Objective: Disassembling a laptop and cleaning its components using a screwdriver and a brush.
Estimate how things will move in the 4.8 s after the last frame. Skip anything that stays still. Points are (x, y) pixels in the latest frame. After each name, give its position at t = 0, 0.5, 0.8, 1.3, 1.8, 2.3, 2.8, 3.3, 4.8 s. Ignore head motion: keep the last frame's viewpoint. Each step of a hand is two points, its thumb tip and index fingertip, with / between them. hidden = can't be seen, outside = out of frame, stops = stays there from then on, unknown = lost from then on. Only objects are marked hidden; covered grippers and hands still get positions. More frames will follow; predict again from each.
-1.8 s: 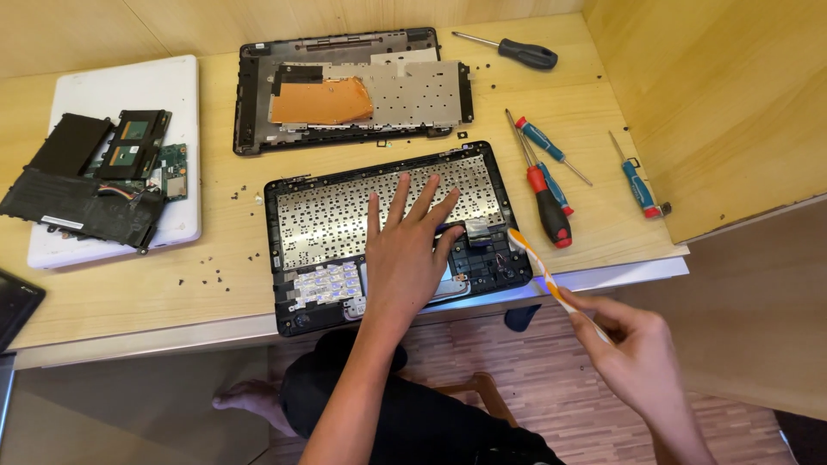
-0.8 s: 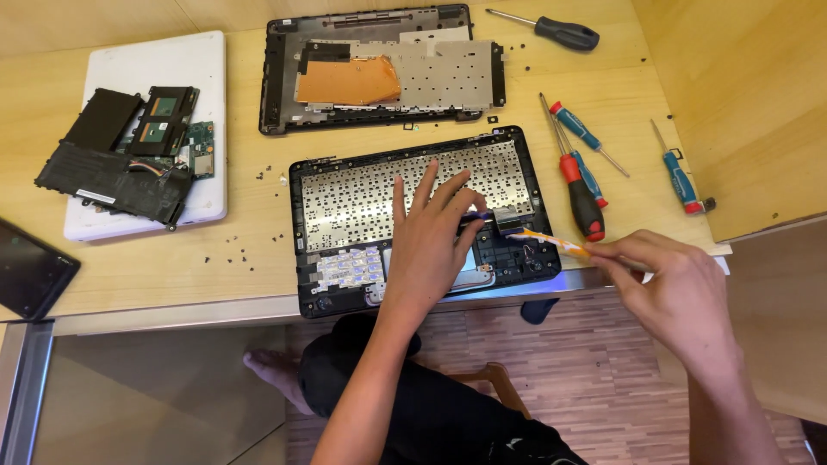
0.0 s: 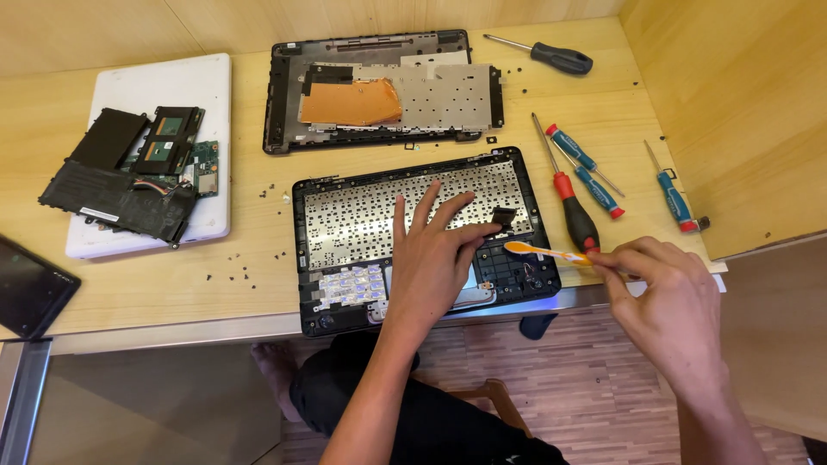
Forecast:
orange and white toothbrush: (569, 257) (555, 269) (571, 262) (553, 268) (581, 252) (567, 260) (576, 266) (557, 275) (550, 228)
left hand: (481, 241)/(499, 228) (480, 241)/(500, 231) (481, 241)/(500, 230) (480, 242)/(499, 231) (481, 243)/(498, 231) (482, 240)/(499, 229) (482, 240)/(499, 229) (479, 240)/(498, 231) (457, 235)/(481, 229)
right hand: (602, 264)/(593, 259) (586, 278)/(576, 273) (610, 269)/(596, 262) (582, 280)/(575, 270) (614, 265)/(607, 258) (596, 271)/(592, 264) (605, 283)/(599, 270) (587, 287)/(581, 277) (584, 227)/(575, 229)

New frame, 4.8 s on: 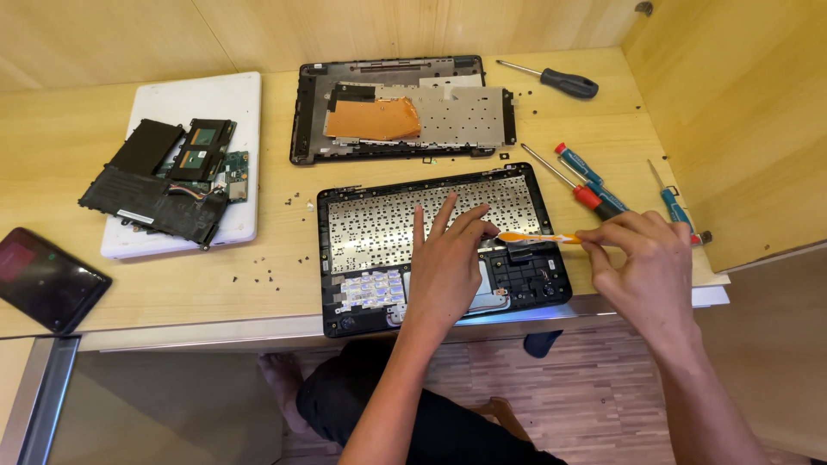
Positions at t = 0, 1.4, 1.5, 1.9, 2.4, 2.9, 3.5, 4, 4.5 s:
orange and white toothbrush: (560, 239) (571, 249) (547, 254) (572, 246) (602, 264) (591, 319) (582, 313) (611, 317) (574, 321)
left hand: (471, 243)/(494, 238) (509, 220)/(491, 219) (502, 222)/(491, 221) (507, 218)/(493, 222) (505, 222)/(492, 220) (503, 221)/(503, 199) stops
right hand: (591, 239)/(583, 240) (594, 251)/(590, 246) (569, 263)/(566, 263) (600, 252)/(593, 246) (630, 272)/(626, 267) (612, 362)/(603, 343) (590, 350)/(591, 324) (631, 332)/(618, 327) (612, 332)/(589, 319)

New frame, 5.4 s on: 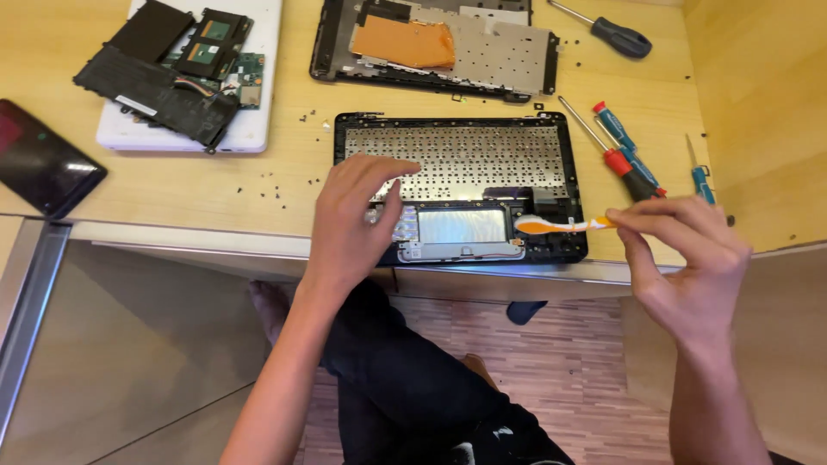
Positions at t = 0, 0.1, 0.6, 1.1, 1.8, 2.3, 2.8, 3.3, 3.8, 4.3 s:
orange and white toothbrush: (584, 226) (529, 210) (412, 182) (401, 207) (417, 128) (436, 117) (434, 119) (433, 121) (426, 130) (425, 133)
left hand: (395, 184)/(415, 171) (329, 206)/(344, 198) (379, 267)/(357, 253) (371, 268)/(348, 264) (359, 267)/(340, 266) (359, 272)/(352, 245) (361, 260)/(350, 246) (368, 262)/(337, 236) (359, 275)/(348, 249) (370, 271)/(347, 250)
right hand: (620, 217)/(612, 218) (559, 193)/(551, 193) (434, 168)/(427, 173) (424, 186)/(419, 192) (439, 116)/(428, 114) (457, 110)/(447, 109) (457, 116)/(447, 111) (456, 116)/(448, 110) (446, 126)/(440, 122) (444, 125)/(441, 125)

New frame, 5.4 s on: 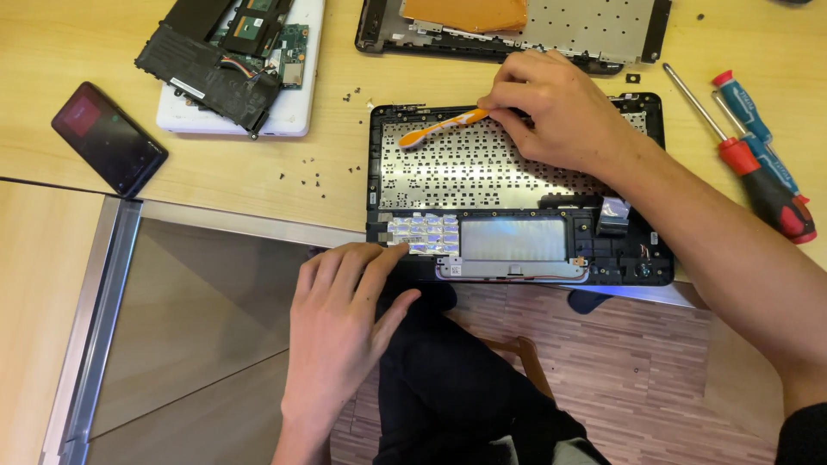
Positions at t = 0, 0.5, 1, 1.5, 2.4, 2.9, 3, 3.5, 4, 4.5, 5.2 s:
orange and white toothbrush: (463, 119) (462, 119) (464, 119) (462, 121) (463, 121) (463, 119) (464, 119) (468, 114) (470, 116) (477, 163) (479, 200)
left hand: (416, 286)/(400, 247) (495, 296)/(499, 270) (616, 295)/(596, 248) (609, 287)/(595, 255) (603, 283)/(598, 255) (593, 278)/(599, 270) (593, 278)/(599, 269) (588, 273)/(603, 244) (535, 284)/(554, 270) (410, 283)/(387, 222) (415, 283)/(388, 219)
right hand: (489, 109)/(487, 108) (489, 110)/(486, 109) (487, 108)/(483, 109) (487, 108)/(485, 112) (490, 108)/(488, 113) (492, 106)/(490, 112) (492, 106)/(488, 112) (501, 92)/(496, 98) (499, 96)/(496, 102) (494, 145)/(488, 143) (502, 179)/(490, 185)

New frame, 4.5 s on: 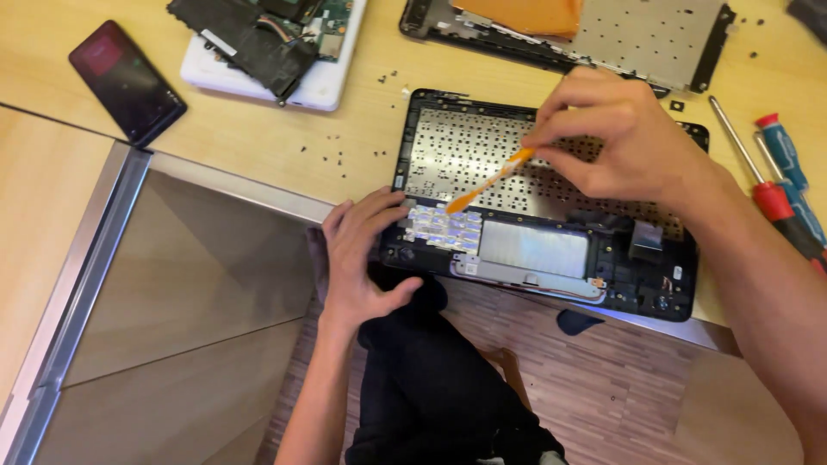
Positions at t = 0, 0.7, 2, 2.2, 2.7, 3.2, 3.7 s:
orange and white toothbrush: (509, 168) (503, 206) (494, 113) (466, 139) (490, 121) (466, 159) (460, 171)
right hand: (530, 152)/(524, 149) (531, 188)/(518, 192) (546, 113)/(519, 111) (488, 146)/(506, 152) (514, 127)/(529, 133) (492, 157)/(495, 159) (490, 154)/(486, 155)

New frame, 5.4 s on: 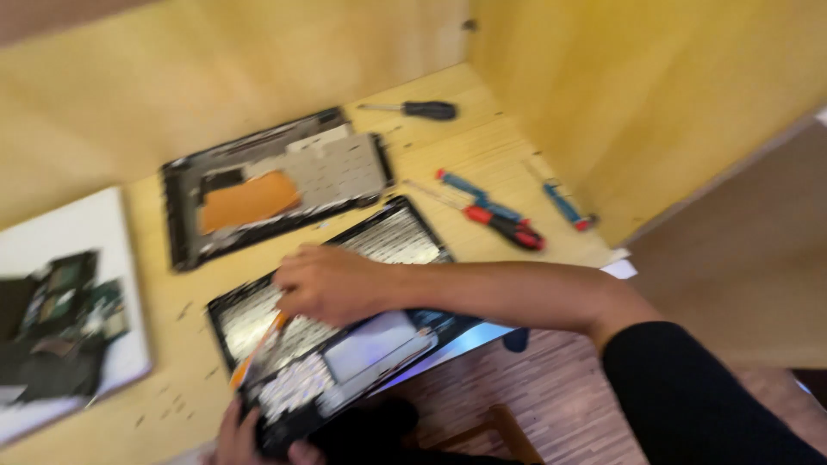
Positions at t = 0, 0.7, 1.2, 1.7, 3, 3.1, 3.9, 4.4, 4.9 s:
orange and white toothbrush: (274, 329) (282, 324) (286, 322) (275, 298) (274, 298) (275, 298) (277, 297) (276, 298) (280, 273)
right hand: (292, 307)/(297, 305) (293, 306)/(287, 302) (300, 301)/(293, 300) (292, 285)/(282, 282) (295, 285)/(280, 282) (295, 285)/(280, 281) (295, 284)/(281, 282) (296, 287)/(282, 282) (299, 269)/(292, 263)

